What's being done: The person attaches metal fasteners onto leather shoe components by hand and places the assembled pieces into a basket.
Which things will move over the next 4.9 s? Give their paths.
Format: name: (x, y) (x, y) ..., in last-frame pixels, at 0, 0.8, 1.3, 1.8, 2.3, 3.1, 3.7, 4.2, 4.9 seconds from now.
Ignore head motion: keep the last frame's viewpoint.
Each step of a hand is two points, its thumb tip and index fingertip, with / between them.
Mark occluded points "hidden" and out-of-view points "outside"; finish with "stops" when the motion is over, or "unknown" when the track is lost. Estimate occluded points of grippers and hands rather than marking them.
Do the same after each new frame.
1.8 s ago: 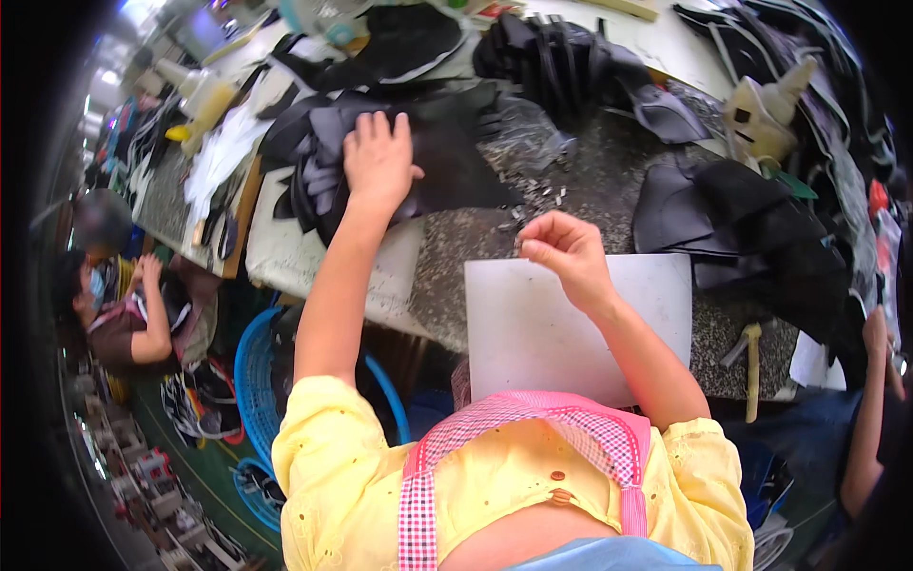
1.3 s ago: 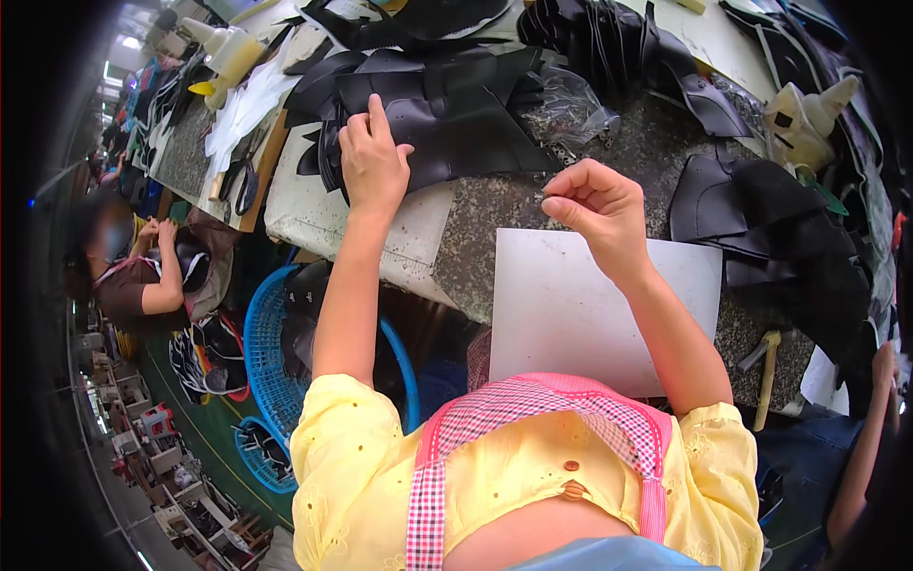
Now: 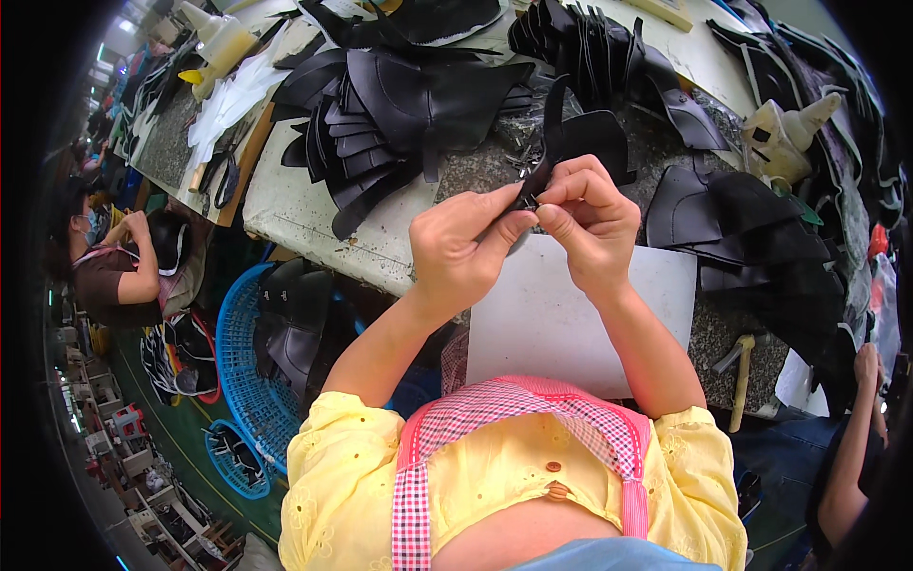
black leather shoe piece with strap: (568, 160) (559, 275) (566, 247) (559, 270) (568, 268) (529, 227) hidden hidden hidden
small metal fastener: (532, 203) hidden hidden hidden hidden (482, 199) hidden hidden hidden
black leather shoe panel: (690, 118) (690, 118) (690, 118) (690, 118) (690, 118) (690, 118) (712, 113) (702, 123) (659, 126)
left hand: (532, 216)/(520, 190) (536, 225)/(540, 203) (547, 210)/(530, 200) (555, 235)/(533, 250) (584, 247)/(567, 232) (484, 208)/(484, 198) (600, 48)/(585, 6) (582, 128)/(572, 104) (675, 124)/(651, 96)
right hand: (535, 211)/(545, 204) (551, 217)/(563, 204) (568, 201)/(590, 199) (592, 228)/(612, 202) (591, 246)/(615, 244) (594, 174)/(609, 113) (748, 111)/(754, 87) (664, 124)/(669, 104) (641, 145)/(661, 134)

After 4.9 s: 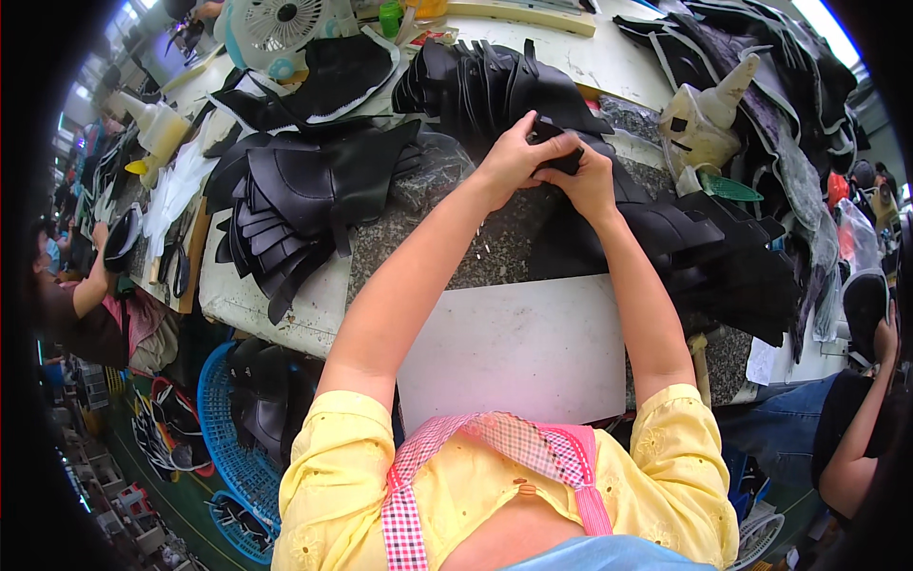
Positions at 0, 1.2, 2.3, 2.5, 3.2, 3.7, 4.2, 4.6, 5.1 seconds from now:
black leather shoe panel: (559, 147) (611, 131) (263, 423) (251, 393) stops
black leather shoe upper: hidden hidden hidden hidden (342, 198) (374, 203) (339, 166) (341, 225) (350, 237)
small metal fastener: hidden hidden hidden hidden (459, 227) (469, 221) (499, 208) (524, 197) (497, 230)
left hand: (565, 145)/(543, 120) (595, 131)/(605, 104) (245, 441)/(233, 434) (217, 425)/(197, 419) (331, 194)/(300, 150) (338, 145)/(328, 121) (333, 210)/(340, 197) (316, 262)/(328, 259) (305, 278)/(319, 268)
right hand: (540, 173)/(560, 156) (602, 170)/(627, 123) (495, 178)/(491, 159) (456, 248)/(448, 234) (469, 231)/(461, 227) (477, 221)/(471, 219) (534, 172)/(526, 173) (531, 186)/(528, 175) (505, 231)/(506, 217)

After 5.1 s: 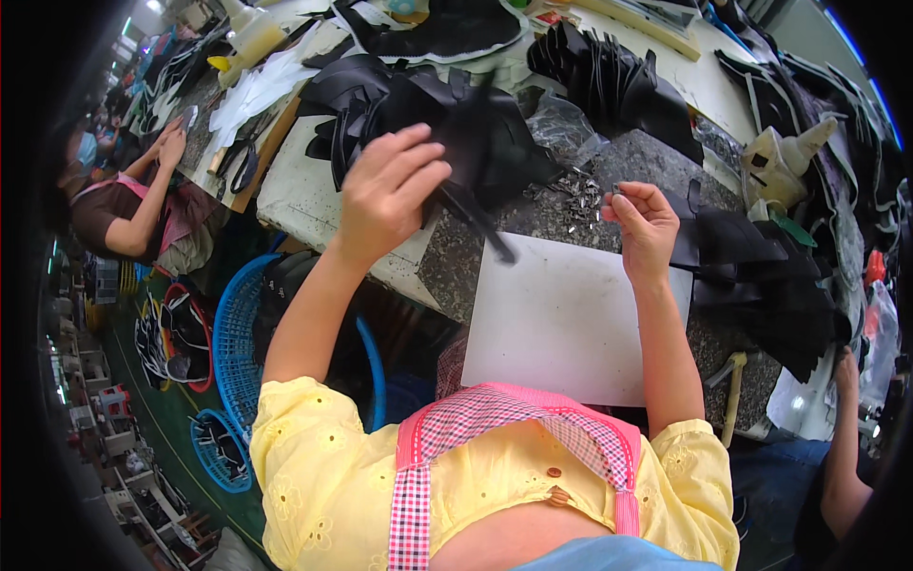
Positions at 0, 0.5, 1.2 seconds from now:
black leather shoe upper: (482, 154) (453, 184) (453, 184)
small metal fastener: (611, 196) (583, 231) (567, 253)
left hand: (422, 180)/(443, 172) (566, 240)/(567, 222) (572, 252)/(568, 267)
right hand: (618, 198)/(621, 186) (593, 243)/(599, 234) (565, 272)/(579, 261)

